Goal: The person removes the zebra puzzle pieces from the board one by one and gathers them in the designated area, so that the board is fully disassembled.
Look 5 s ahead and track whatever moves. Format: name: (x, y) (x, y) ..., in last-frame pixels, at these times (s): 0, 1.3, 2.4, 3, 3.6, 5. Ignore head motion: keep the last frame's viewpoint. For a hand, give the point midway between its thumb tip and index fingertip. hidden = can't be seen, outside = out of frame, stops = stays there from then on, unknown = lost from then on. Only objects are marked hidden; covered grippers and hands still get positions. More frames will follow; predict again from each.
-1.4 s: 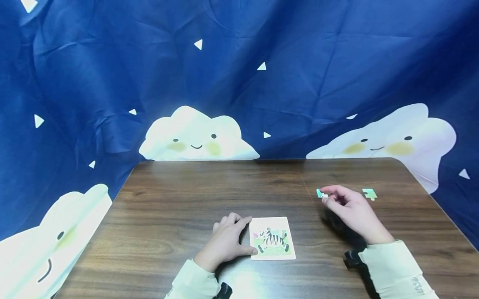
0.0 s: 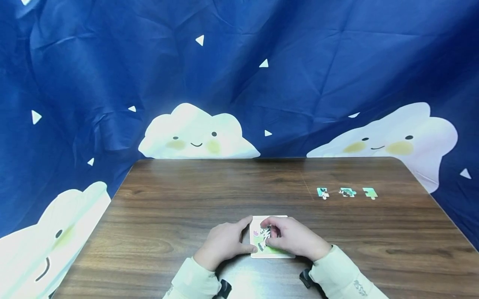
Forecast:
pink and green zebra puzzle piece: (260, 233) (260, 234) (261, 232) (275, 227) (292, 225) (328, 217)
right hand: (270, 235) (270, 237) (271, 230) (282, 226) (301, 224) (336, 214)

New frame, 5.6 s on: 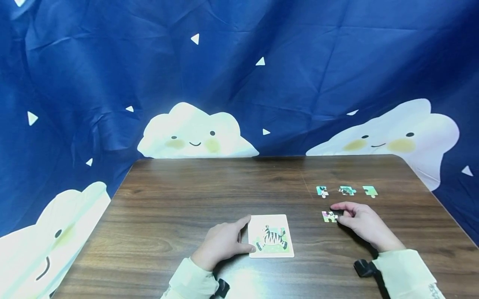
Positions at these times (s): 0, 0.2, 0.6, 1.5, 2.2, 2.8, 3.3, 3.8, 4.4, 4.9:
black and white striped puzzle piece: (271, 235) (271, 235) (271, 235) (271, 235) (271, 234) (270, 234) (271, 234) (270, 233) (280, 233) (305, 228)
right hand: (339, 212) (337, 213) (336, 212) (297, 225) (277, 235) (277, 235) (278, 236) (278, 234) (290, 230) (313, 229)

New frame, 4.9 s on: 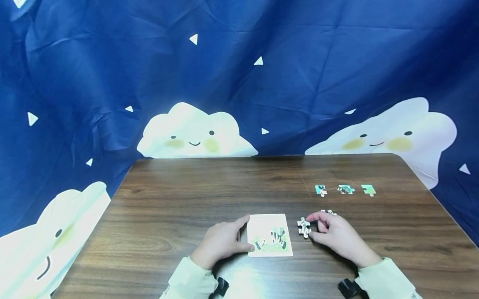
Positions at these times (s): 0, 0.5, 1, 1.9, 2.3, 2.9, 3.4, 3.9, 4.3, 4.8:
black and white striped puzzle piece: (304, 227) (314, 224) (323, 220) (340, 215) (351, 214) stops
right hand: (312, 228) (322, 224) (331, 220) (349, 214) (360, 212) (362, 211) (363, 207) (352, 203) (328, 211) (305, 223)

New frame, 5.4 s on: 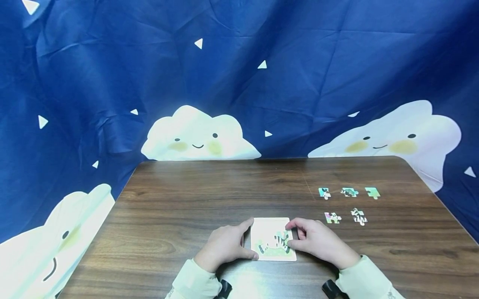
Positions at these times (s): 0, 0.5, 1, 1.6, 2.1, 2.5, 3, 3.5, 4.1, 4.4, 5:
green puzzle piece with zebra rump: (282, 237) (283, 237) (283, 237) (282, 237) (281, 236) (280, 235) (289, 233) (305, 224) (331, 216) (346, 213) (370, 213)
right hand: (291, 236) (291, 239) (292, 239) (292, 239) (292, 237) (291, 235) (300, 232) (316, 223) (341, 214) (354, 211) (380, 212)

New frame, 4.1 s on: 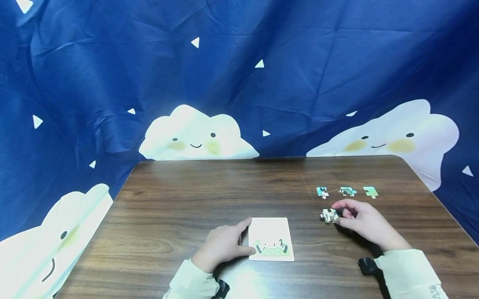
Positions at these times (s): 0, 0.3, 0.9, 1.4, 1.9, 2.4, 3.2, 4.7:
green puzzle piece with zebra rump: (329, 215) (344, 213) (368, 212) (380, 216) (380, 216) (380, 216) hidden (381, 217)
right hand: (339, 213) (352, 211) (378, 211) (391, 214) (392, 210) (391, 211) (356, 205) (285, 232)

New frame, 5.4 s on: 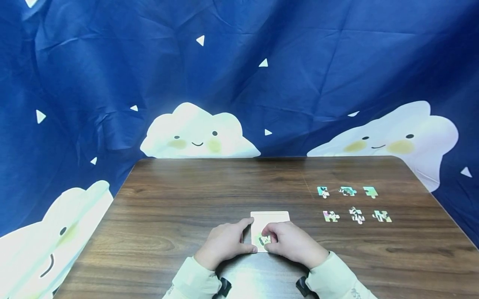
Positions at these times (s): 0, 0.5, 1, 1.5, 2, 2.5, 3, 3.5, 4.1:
green corner puzzle piece with hoof: (261, 241) (261, 240) (262, 241) (261, 240) (261, 238) (271, 238) (286, 239) (306, 241) (331, 245)
right hand: (271, 241) (271, 241) (272, 242) (270, 242) (270, 240) (279, 240) (294, 240) (314, 243) (337, 246)

